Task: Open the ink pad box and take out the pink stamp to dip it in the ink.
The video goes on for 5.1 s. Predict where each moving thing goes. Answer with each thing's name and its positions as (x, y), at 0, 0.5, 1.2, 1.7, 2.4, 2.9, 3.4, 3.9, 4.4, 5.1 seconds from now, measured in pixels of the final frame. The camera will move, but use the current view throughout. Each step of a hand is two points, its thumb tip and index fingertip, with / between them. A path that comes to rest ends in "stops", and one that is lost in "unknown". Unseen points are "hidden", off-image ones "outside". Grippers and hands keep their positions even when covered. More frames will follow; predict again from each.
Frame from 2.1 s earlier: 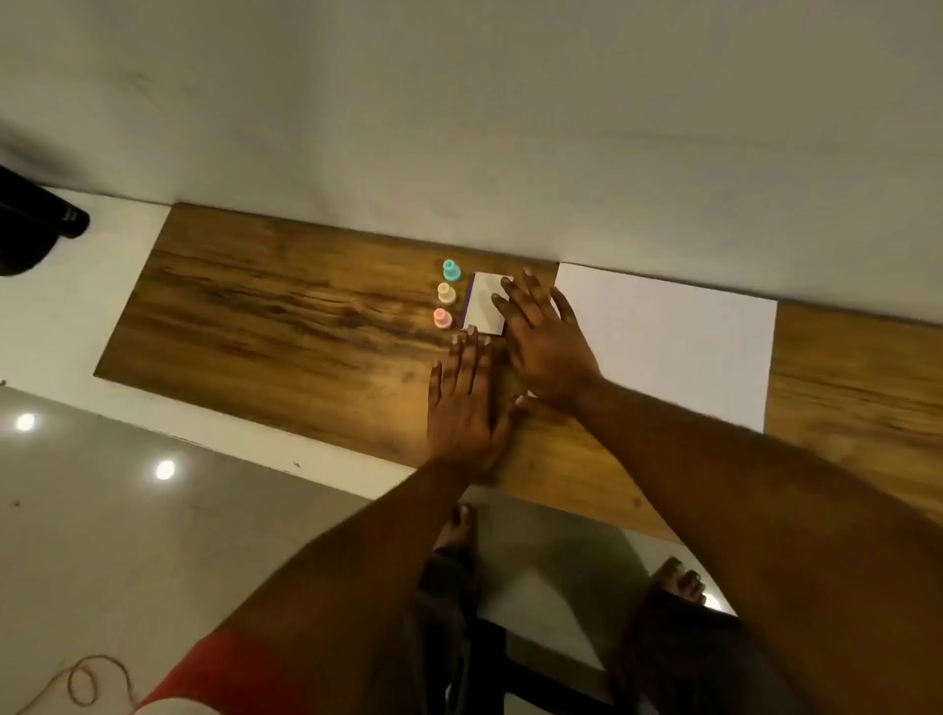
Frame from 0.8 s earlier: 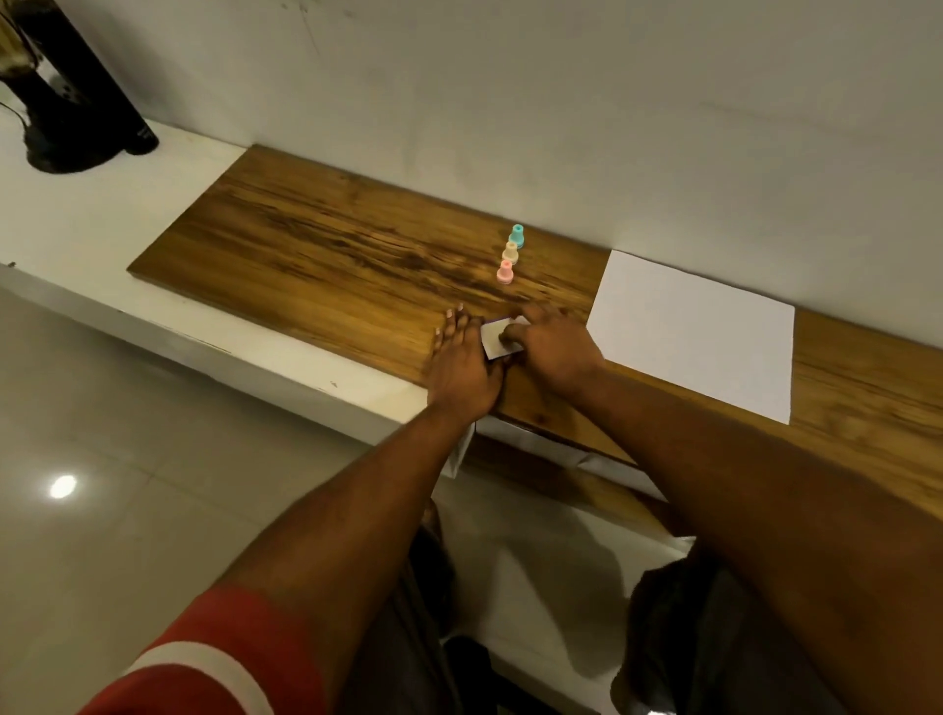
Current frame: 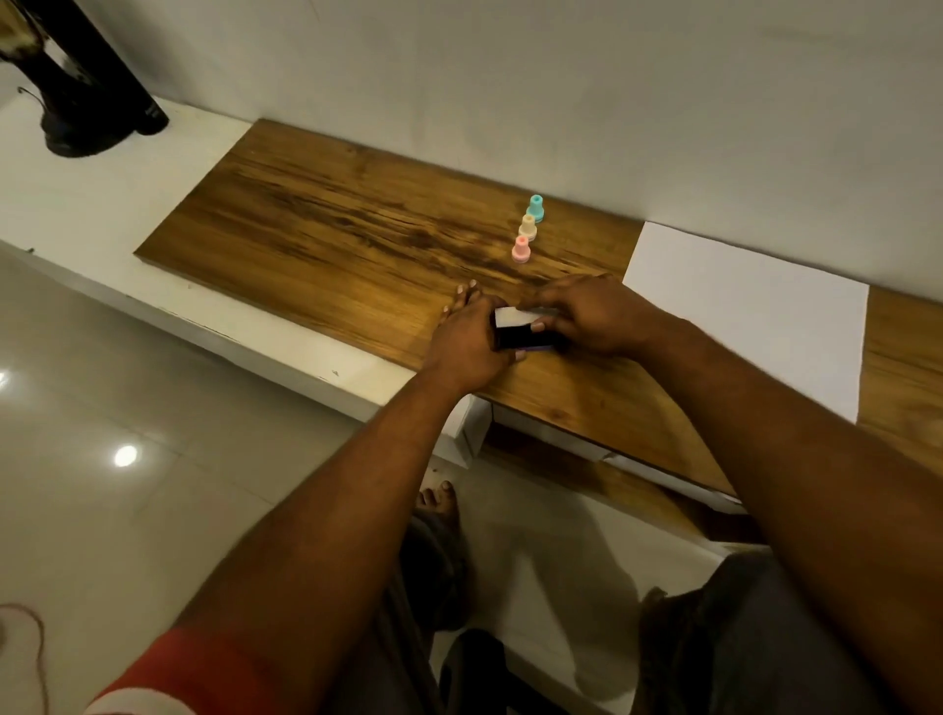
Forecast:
pink stamp: (522, 249) (522, 249) (522, 249) (522, 249) (485, 263) (476, 297) (482, 289) (489, 291) (536, 285) (547, 317)
left hand: (520, 352)/(502, 307) (523, 353)/(495, 291) (523, 352)/(494, 299) (513, 349)/(487, 291) (481, 325)/(462, 283) (480, 321)/(465, 279) (474, 309)/(469, 291) (491, 314)/(483, 297) (497, 320)/(480, 292) (538, 350)/(526, 300)
right hand: (534, 321)/(520, 302) (540, 273)/(535, 278) (548, 273)/(546, 266) (536, 248)/(535, 215) (489, 258)/(487, 245) (480, 293)/(480, 292) (465, 283)/(491, 283) (477, 288)/(500, 291) (522, 283)/(543, 281) (530, 316)/(553, 307)

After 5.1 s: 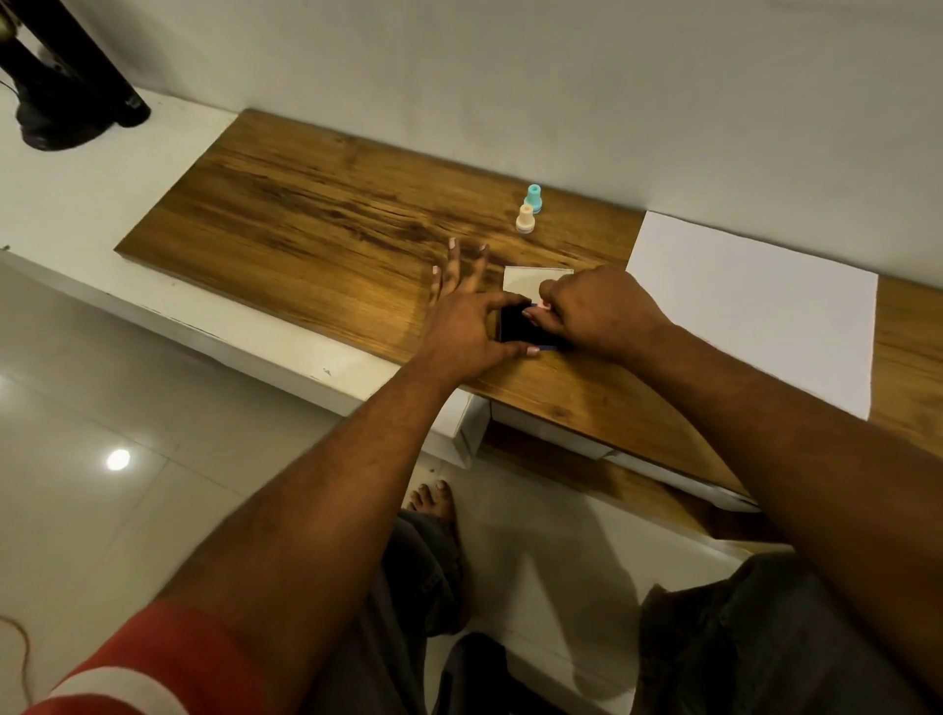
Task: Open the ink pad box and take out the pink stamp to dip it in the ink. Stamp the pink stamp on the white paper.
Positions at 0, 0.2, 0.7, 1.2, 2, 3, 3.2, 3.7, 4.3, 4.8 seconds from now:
pink stamp: (544, 310) (546, 177) (608, 213) (654, 240) (694, 293) (671, 233) (683, 228) (716, 216) (758, 200) (693, 185)
left hand: (535, 344)/(522, 293) (535, 344)/(522, 294) (535, 343)/(521, 294) (608, 327)/(584, 258) (683, 351)/(667, 286) (691, 378)/(677, 303) (692, 377)/(679, 303) (693, 378)/(678, 304) (690, 380)/(675, 303) (677, 335)/(652, 274)
right hand: (526, 309)/(550, 299) (531, 162)/(573, 176) (532, 337)/(545, 310) (667, 222)/(652, 254) (706, 281)/(685, 302) (663, 224)/(688, 232) (668, 182)/(702, 197) (652, 241)/(675, 243) (780, 194)/(745, 223) (697, 176)/(685, 200)

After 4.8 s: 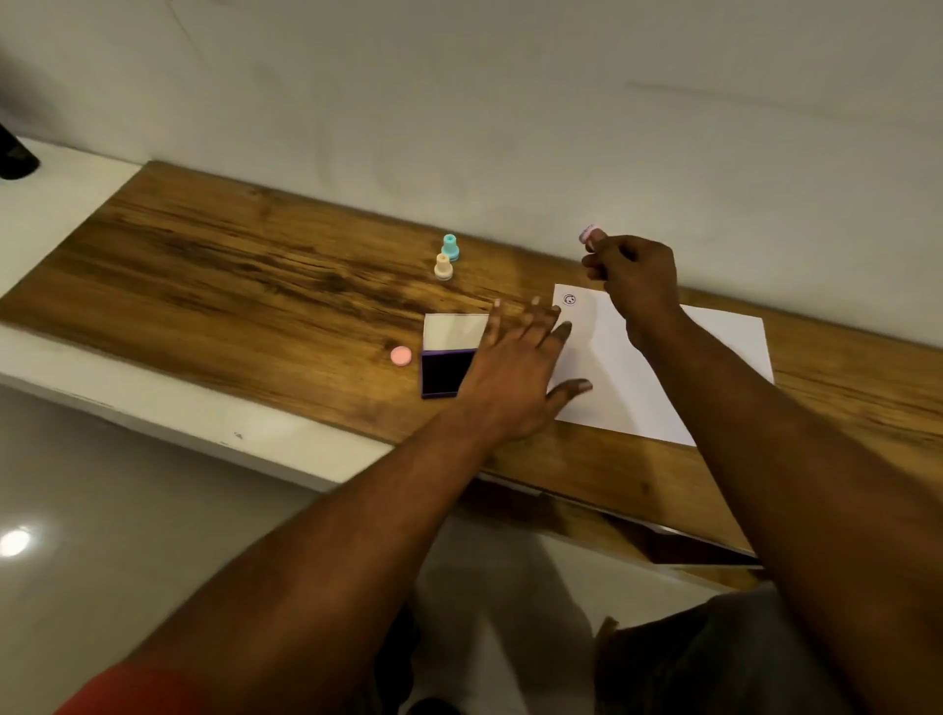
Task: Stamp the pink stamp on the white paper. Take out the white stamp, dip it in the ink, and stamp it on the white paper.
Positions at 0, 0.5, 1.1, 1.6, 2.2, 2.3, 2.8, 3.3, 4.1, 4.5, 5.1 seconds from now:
pink stamp: (591, 237) (408, 319) (400, 350) (397, 351) (384, 339) (379, 336) stops
white stamp: (443, 267) (443, 267) (443, 267) (443, 267) (443, 267) (442, 272) (436, 272) (440, 275) (422, 292) (436, 324) (435, 344)
pink stamp cap: (401, 355) (401, 355) (402, 359) (399, 359) (388, 346) stops
white stamp cap: hidden hidden hidden hidden hidden hidden hidden hidden (408, 303) (417, 338) (418, 357)
left hand: (590, 376)/(564, 318) (390, 367)/(370, 337) (400, 365)/(385, 345) (395, 360)/(382, 350) (386, 341)/(368, 340) (382, 337)/(362, 337) (393, 330)/(353, 305) (383, 326)/(351, 306) (420, 317)/(397, 292) (431, 343)/(420, 324) (430, 371)/(417, 347)
right hand: (593, 229)/(587, 250) (407, 323)/(410, 305) (390, 347)/(397, 334) (393, 343)/(388, 335) (389, 314)/(403, 282) (421, 291)/(430, 253) (417, 280)/(428, 262) (424, 292)/(429, 261) (404, 275)/(417, 288) (419, 325)/(431, 325) (415, 340)/(442, 342)

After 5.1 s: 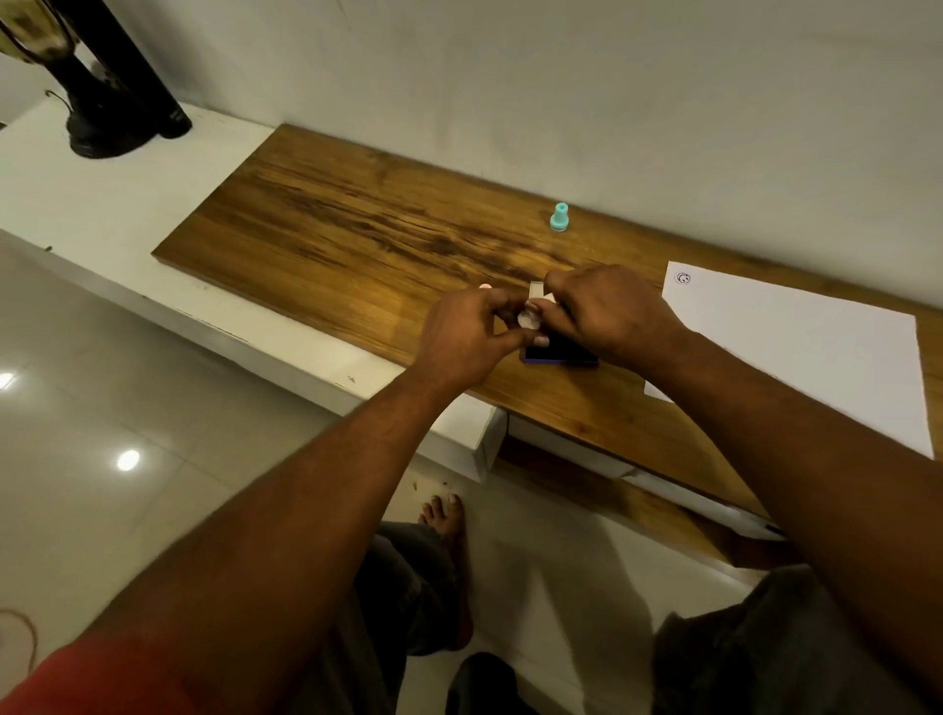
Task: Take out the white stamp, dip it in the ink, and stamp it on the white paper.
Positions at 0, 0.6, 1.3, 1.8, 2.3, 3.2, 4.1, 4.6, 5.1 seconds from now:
white stamp: (539, 310) (568, 316) (582, 322) hidden hidden (739, 273) (798, 252) (837, 239) (642, 247)
white stamp cap: (528, 318) (499, 345) hidden hidden hidden (497, 346) stops
left hand: (541, 332)/(527, 308) (514, 353)/(500, 325) (569, 358)/(547, 306) (560, 361)/(541, 315) (571, 365)/(547, 307) (715, 372)/(683, 315) (712, 374)/(679, 314) (708, 373)/(679, 316) (608, 322)/(588, 306)
right hand: (533, 299)/(555, 305) (555, 311)/(574, 311) (558, 315)/(593, 324) (557, 344)/(575, 333) (560, 313)/(585, 314) (720, 264)/(737, 303) (710, 265)/(724, 285) (859, 232)/(824, 259) (630, 252)/(641, 242)

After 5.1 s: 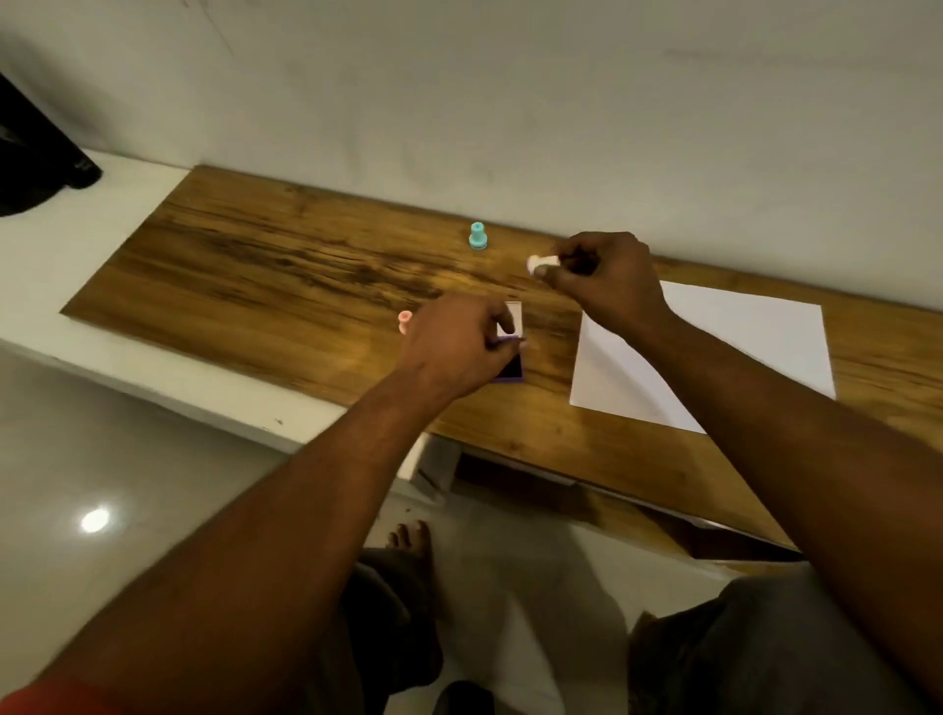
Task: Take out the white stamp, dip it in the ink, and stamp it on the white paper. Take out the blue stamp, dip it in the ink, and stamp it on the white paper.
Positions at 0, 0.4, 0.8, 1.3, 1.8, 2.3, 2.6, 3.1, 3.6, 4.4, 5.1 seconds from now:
white stamp: (542, 264) (430, 345) (419, 362) (419, 358) (404, 344) stops
blue stamp: (477, 234) (477, 234) (477, 234) (477, 234) (477, 234) (473, 249) (433, 316) (443, 329) (451, 338) (497, 330) (481, 267)
white stamp cap: (427, 371) (427, 371) (424, 368) (416, 359) (407, 351) stops
blue stamp cap: hidden hidden hidden hidden hidden hidden (421, 326) (434, 335) (421, 363) hidden hidden
left hand: (524, 338)/(506, 324) (435, 393)/(413, 357) (425, 374)/(408, 358) (426, 375)/(411, 359) (410, 349)/(394, 344) (404, 337)/(379, 317) (439, 331)/(422, 300) (444, 341)/(434, 318) (433, 375)/(419, 346) (476, 372)/(455, 316) (486, 371)/(467, 323)
right hand: (535, 268)/(548, 256) (430, 348)/(425, 328) (415, 365)/(410, 340) (415, 353)/(423, 337) (453, 267)/(469, 247) (461, 251)/(476, 244) (419, 307)/(429, 312) (432, 317)/(454, 336) (438, 335)/(464, 350) (473, 326)/(505, 333) (461, 253)/(504, 267)

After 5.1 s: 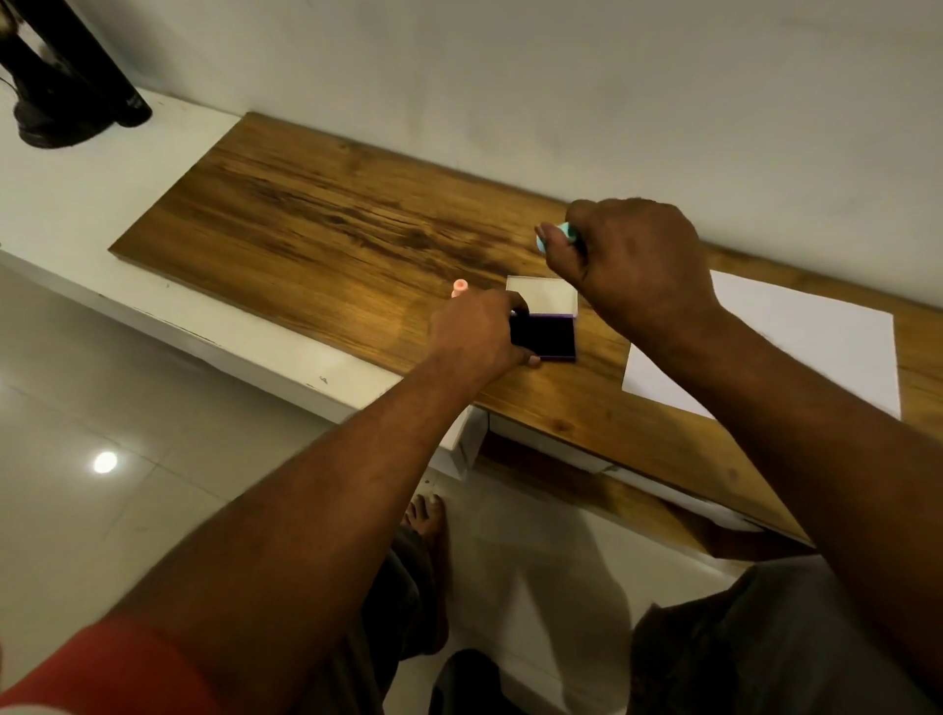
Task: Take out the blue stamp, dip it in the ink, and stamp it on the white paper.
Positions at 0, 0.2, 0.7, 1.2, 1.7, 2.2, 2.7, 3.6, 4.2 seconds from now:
blue stamp: (556, 237) (553, 269) (548, 323) (649, 257) (740, 270) (772, 197) (713, 271) (806, 227) (699, 197)
left hand: (536, 348)/(520, 298) (536, 353)/(520, 306) (537, 353)/(523, 304) (598, 330)/(570, 278) (728, 333)/(691, 272) (715, 342)/(682, 283) (714, 345)/(681, 287) (713, 347)/(680, 285) (614, 300)/(589, 261)
right hand: (544, 220)/(580, 240) (532, 301)/(562, 305) (540, 336)/(562, 327) (637, 245)/(654, 286) (733, 260)/(748, 299) (759, 183)/(781, 222) (710, 267)/(728, 286) (826, 219)/(789, 244) (698, 194)/(694, 188)

